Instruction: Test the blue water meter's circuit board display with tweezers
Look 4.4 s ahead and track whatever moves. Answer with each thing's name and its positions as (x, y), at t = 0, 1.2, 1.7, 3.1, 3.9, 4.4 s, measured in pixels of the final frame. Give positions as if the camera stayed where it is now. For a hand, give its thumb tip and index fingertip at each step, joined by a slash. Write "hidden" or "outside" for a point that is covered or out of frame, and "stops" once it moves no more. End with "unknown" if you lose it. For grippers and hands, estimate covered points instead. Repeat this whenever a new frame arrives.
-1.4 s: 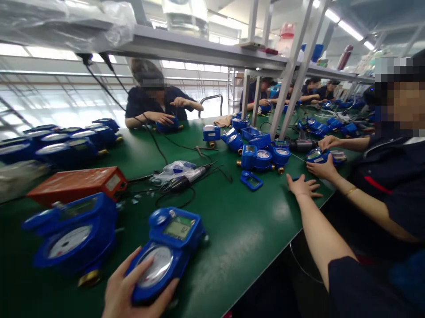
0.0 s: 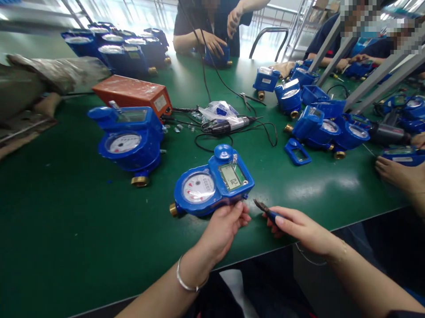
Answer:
blue water meter with LCD: (212, 185) (213, 186) (213, 186) (195, 194) (205, 193) (208, 193)
blue-handled cutting pliers: (271, 215) (261, 215) (263, 217) (241, 224) (251, 242) (249, 232)
small pale plastic seal: hidden (238, 205) (240, 206) (66, 184) stops
small pale plastic seal: hidden hidden hidden (231, 168) (246, 203) (242, 200)
right hand: (273, 218)/(263, 216) (258, 220)/(263, 230) (256, 222)/(264, 229) (229, 229)/(232, 219) (249, 248)/(238, 250) (247, 238)/(238, 244)

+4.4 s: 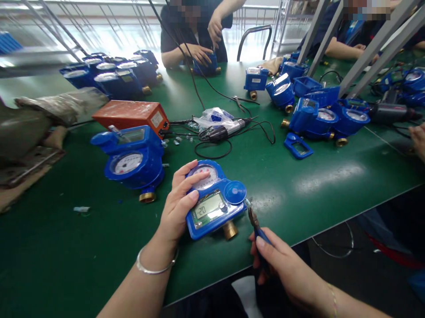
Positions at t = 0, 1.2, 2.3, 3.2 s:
blue water meter with LCD: (214, 200) (215, 200) (213, 200) (218, 213)
blue-handled cutting pliers: (259, 233) (258, 232) (283, 187) (265, 176)
left hand: (199, 194)/(208, 177) (199, 194)/(208, 178) (196, 195)/(206, 177) (197, 234)/(196, 178)
right hand: (257, 239)/(251, 246) (255, 230)/(252, 244) (268, 191)/(270, 186) (260, 183)/(265, 170)

